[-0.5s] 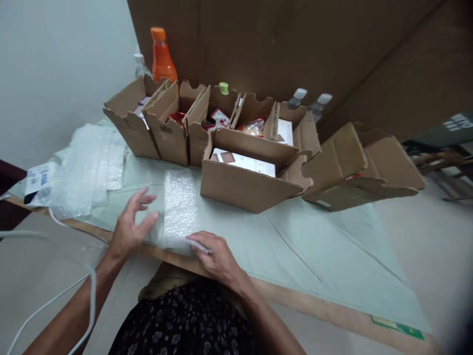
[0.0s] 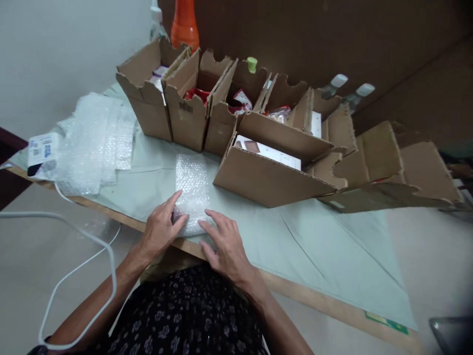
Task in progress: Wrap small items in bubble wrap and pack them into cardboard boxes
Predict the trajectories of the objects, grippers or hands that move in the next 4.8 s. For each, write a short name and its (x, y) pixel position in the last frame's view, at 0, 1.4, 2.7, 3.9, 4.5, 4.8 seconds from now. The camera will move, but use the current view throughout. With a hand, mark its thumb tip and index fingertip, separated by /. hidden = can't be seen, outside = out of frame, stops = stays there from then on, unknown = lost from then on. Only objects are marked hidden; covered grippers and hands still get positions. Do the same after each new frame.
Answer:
bubble wrap strip: (191, 200) (194, 203) (206, 234) (315, 175) (333, 177) (317, 177)
left hand: (184, 213)/(180, 191) (182, 210)/(183, 201) (203, 235)/(206, 221) (231, 217)/(232, 212) (230, 190)/(215, 164) (243, 179)/(231, 156)
right hand: (205, 240)/(198, 222) (201, 224)/(197, 210) (215, 254)/(222, 214) (323, 166)/(316, 168) (387, 175)/(364, 177) (294, 207)/(303, 186)

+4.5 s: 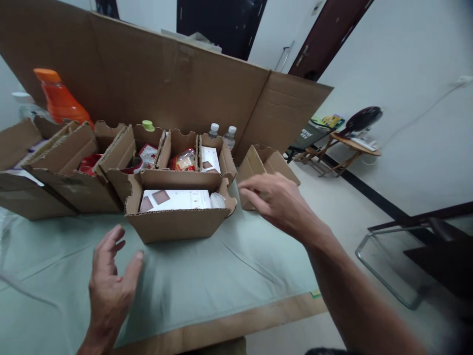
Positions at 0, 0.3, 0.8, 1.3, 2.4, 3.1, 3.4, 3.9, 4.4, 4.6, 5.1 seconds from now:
bubble wrap strip: (217, 201) (217, 200) (189, 235) (225, 266) (226, 266) (237, 230) (236, 254) (230, 257) (248, 246) (255, 242) (248, 248)
cardboard box with white carton: (180, 209) (178, 208) (122, 246) (176, 256) (182, 253) (203, 228) (198, 244) (190, 245) (235, 223) (251, 216) (255, 219)
cardboard box with white carton: (215, 158) (215, 158) (215, 158) (215, 158) (202, 172) stops
left hand: (141, 249)/(119, 226) (156, 228)/(143, 207) (104, 289)/(77, 253) (142, 286)/(132, 253) (147, 281)/(138, 267) (166, 270)/(157, 252) (159, 278)/(155, 260) (162, 282)/(149, 259) (227, 286)/(221, 249) (244, 282)/(234, 241) (238, 276)/(234, 239)
right hand: (240, 190)/(234, 194) (212, 232)/(214, 208) (185, 269)/(189, 237) (214, 306)/(223, 267) (213, 166)/(205, 169) (238, 269)/(230, 245) (228, 302)/(230, 266) (226, 296)/(239, 238) unknown

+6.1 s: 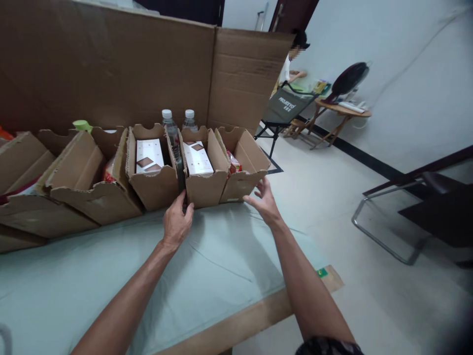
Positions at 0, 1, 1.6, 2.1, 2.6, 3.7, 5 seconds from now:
cardboard box with white carton: (204, 170) (193, 166) stops
cardboard box with white carton: (153, 168) (150, 166) (191, 280) (137, 230) (133, 231) (110, 226) (110, 226)
left hand: (190, 205)/(187, 190) (124, 293)/(138, 280) (126, 311)/(122, 264) (93, 276)/(91, 264) (107, 276)/(104, 264) outside outside/(42, 341)
right hand: (243, 197)/(254, 177) (154, 183)/(153, 179) (250, 319)/(253, 269) (188, 242)/(191, 221) (119, 267)/(142, 225) (173, 284)/(174, 270) (87, 325)/(102, 291)

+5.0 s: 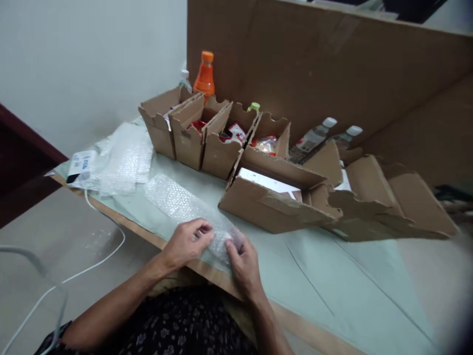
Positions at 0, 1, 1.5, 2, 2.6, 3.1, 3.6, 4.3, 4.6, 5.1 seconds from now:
bubble wrap strip: (191, 214) (231, 233) (223, 247) (195, 236) (198, 213) (196, 213) (198, 217) (198, 222) (196, 230) (191, 232)
left hand: (210, 230)/(211, 230) (208, 222)/(210, 219) (177, 207)/(175, 209) (201, 184)/(202, 171) (183, 226)/(185, 210) (182, 232)/(183, 214) (182, 230)/(185, 220) (187, 229)/(188, 218) (185, 234)/(189, 223) (185, 238)/(177, 218)
right hand: (226, 240)/(228, 226) (303, 266)/(297, 256) (274, 271)/(272, 263) (197, 291)/(189, 275) (219, 239)/(220, 221) (204, 246)/(195, 239) (205, 246)/(201, 235) (200, 246)/(196, 233) stops

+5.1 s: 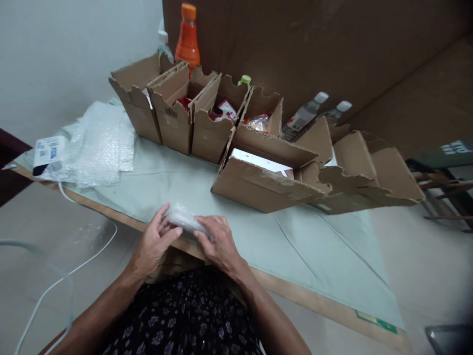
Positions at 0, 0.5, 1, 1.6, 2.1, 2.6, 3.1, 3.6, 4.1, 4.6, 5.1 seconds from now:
bubble wrap strip: (185, 219) (222, 238) (328, 174) (311, 179) (299, 183) (256, 191) (299, 248) (289, 241) (269, 194) (281, 161) hidden
cardboard box with white carton: (266, 175) (266, 175) (266, 175) (266, 175) (266, 175) (209, 174) (292, 217) (307, 213) (302, 176) (304, 152) (305, 139)
left hand: (178, 225)/(168, 206) (216, 233)/(209, 209) (215, 210)/(213, 196) (215, 211)/(216, 202) (222, 192)/(210, 167) (191, 201)/(176, 180) (248, 208)/(240, 182) (263, 248)/(261, 208) (255, 203)/(259, 190) (267, 191)/(259, 169) (226, 216)/(230, 210)
right hand: (195, 230)/(191, 218) (235, 248)/(229, 235) (344, 169)/(337, 171) (293, 180)/(289, 184) (321, 212)/(319, 199) (255, 221)/(265, 198) (294, 278)/(308, 263) (297, 252)/(294, 246) (289, 218)/(285, 216) (285, 201)/(284, 190) (281, 180)/(271, 171)

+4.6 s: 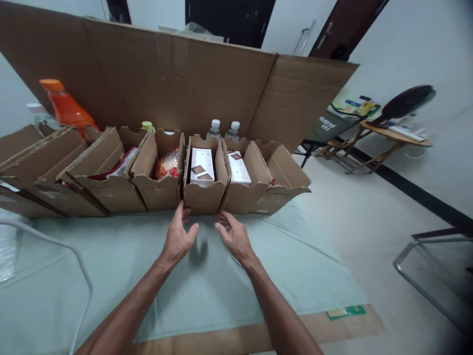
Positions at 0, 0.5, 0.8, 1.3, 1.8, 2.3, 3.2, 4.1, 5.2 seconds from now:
bubble wrap strip: hidden hidden hidden hidden hidden hidden outside (161, 276) (162, 273)
cardboard box with white carton: (204, 177) (195, 166) stops
cardboard box with snack bag: (162, 170) (162, 170) (156, 170) (183, 266) (174, 231) (186, 206) (186, 206) (166, 212) (156, 205)
left hand: (196, 221)/(185, 200) (152, 276)/(158, 263) (127, 290)/(135, 277) (119, 301)/(111, 269) (132, 262)/(130, 246) (85, 266)/(87, 249) (26, 296)/(49, 282) (125, 246)/(117, 225) (107, 275)/(110, 262)
right hand: (217, 223)/(215, 211) (184, 215)/(174, 209) (158, 184)/(157, 184) (259, 307)/(248, 292) (207, 260)/(208, 246) (199, 275)/(197, 264) (77, 342)/(89, 282) (195, 244)/(199, 231) (231, 265)/(229, 255)

